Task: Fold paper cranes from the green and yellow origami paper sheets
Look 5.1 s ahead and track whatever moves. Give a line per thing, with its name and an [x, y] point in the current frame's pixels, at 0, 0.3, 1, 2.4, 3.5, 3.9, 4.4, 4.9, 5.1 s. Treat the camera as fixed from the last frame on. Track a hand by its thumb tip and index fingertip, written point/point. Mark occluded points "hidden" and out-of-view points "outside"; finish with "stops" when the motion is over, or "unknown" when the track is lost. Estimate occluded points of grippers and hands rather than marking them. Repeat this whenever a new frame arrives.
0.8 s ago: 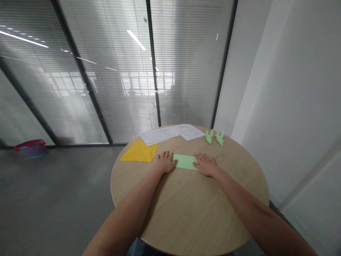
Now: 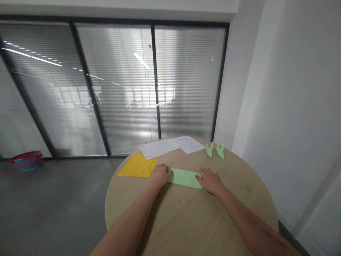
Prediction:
green origami paper sheet: [185, 178] [185, 178] [187, 184] [183, 175] [194, 201] [195, 197] [196, 215] [184, 209] [185, 208]
left hand: [171, 171]/[168, 172] [170, 172]/[168, 171] [177, 181]/[177, 174] [170, 161]/[169, 162] [180, 168]/[179, 171] [183, 173]/[181, 179] [188, 182]/[185, 187] [185, 178]/[183, 182] [183, 177]/[180, 180]
right hand: [197, 176]/[200, 170] [196, 179]/[198, 173] [199, 180]/[199, 177] [197, 170]/[195, 168] [191, 181]/[192, 184] [191, 176]/[192, 179] [191, 178]/[191, 180] [192, 178]/[193, 180] [193, 176]/[194, 179]

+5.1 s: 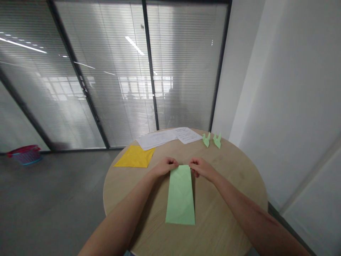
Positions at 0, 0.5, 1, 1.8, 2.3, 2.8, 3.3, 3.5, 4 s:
green origami paper sheet: [181, 194] [186, 189] [182, 192] [182, 158] [186, 152] [180, 162] [174, 176] [173, 177] [177, 183]
left hand: [179, 166]/[177, 169] [174, 162]/[172, 165] [180, 166]/[177, 172] [168, 151]/[167, 155] [171, 155]/[172, 154] [167, 153]/[167, 150] [175, 160]/[171, 167] [174, 163]/[169, 169] [179, 168]/[175, 174]
right hand: [189, 166]/[190, 168] [192, 163]/[193, 165] [189, 164]/[190, 166] [190, 162]/[190, 159] unknown

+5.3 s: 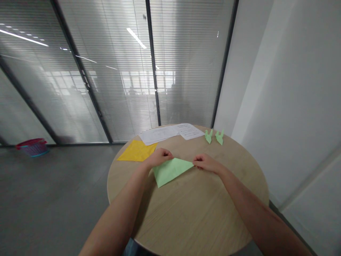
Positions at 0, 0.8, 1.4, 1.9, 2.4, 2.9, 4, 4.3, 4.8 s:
green origami paper sheet: [171, 170] [171, 171] [174, 160] [180, 149] [185, 149] [182, 153] [178, 162] [177, 164] [182, 169]
left hand: [172, 158]/[171, 161] [173, 158]/[172, 162] [168, 147]/[169, 146] [170, 145]/[169, 144] unknown
right hand: [194, 164]/[195, 167] [191, 164]/[193, 168] [195, 157]/[196, 161] [198, 150]/[197, 151] [183, 165]/[181, 167] [189, 157]/[189, 147] [190, 166]/[183, 161] [187, 168]/[183, 162] [188, 162]/[188, 164]

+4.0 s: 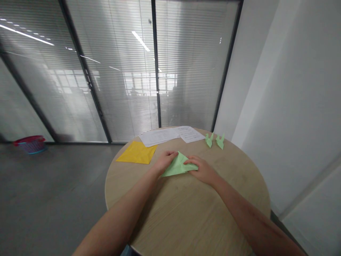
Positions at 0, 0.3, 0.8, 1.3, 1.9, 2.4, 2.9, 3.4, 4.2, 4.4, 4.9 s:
green origami paper sheet: [178, 165] [177, 167] [182, 173] [178, 166] [178, 166] [171, 157] [175, 163] [175, 159] [179, 162] [181, 162] [183, 163]
left hand: [179, 153]/[178, 160] [180, 154]/[179, 160] [183, 160]/[184, 162] [178, 154]/[178, 156] [178, 154]/[178, 156] [169, 147]/[168, 149] [175, 151]/[175, 153] [171, 148]/[171, 150] [175, 151]/[175, 154] [178, 154]/[178, 156] [179, 155]/[178, 159]
right hand: [190, 170]/[184, 165] [187, 172]/[183, 165] [188, 166]/[188, 168] [192, 169]/[192, 171] [190, 169]/[191, 171] [194, 165]/[195, 167] [188, 165]/[190, 169] [190, 164]/[190, 164] [190, 162]/[190, 163] [191, 160]/[191, 161] [194, 155]/[196, 159]

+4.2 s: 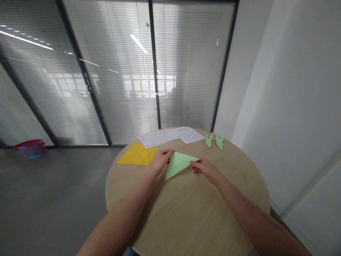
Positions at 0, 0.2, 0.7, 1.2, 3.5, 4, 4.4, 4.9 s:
green origami paper sheet: [179, 163] [181, 163] [183, 164] [183, 160] [193, 158] [186, 162] [181, 158] [183, 161]
left hand: [174, 152]/[175, 155] [178, 155]/[178, 157] [179, 156]/[178, 160] [178, 155]/[174, 153] [185, 164]/[188, 153] [180, 159]/[185, 154] [180, 159]/[181, 158] [181, 158]/[181, 158]
right hand: [190, 163]/[190, 164] [191, 161]/[191, 161] [194, 156]/[196, 160] [189, 163]/[187, 160] [187, 163]/[185, 154] [187, 160]/[189, 152] [184, 162]/[184, 154] [191, 156]/[185, 157]

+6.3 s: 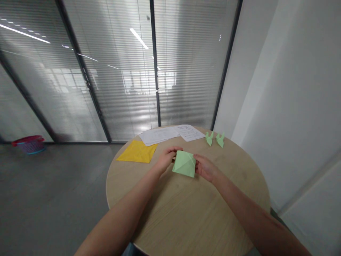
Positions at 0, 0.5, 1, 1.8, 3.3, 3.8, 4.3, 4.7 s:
left hand: [176, 153]/[182, 150] [181, 155]/[181, 159] [185, 159]/[182, 164] [184, 160]/[179, 165] [183, 158]/[183, 163] [182, 157]/[180, 161] [183, 157]/[180, 162] [186, 160]/[185, 162]
right hand: [192, 156]/[188, 157] [192, 156]/[189, 158] [193, 156]/[193, 157] [188, 162]/[188, 165] [195, 153]/[192, 156] [194, 155]/[194, 152] [190, 159]/[188, 157] [190, 161]/[189, 154]

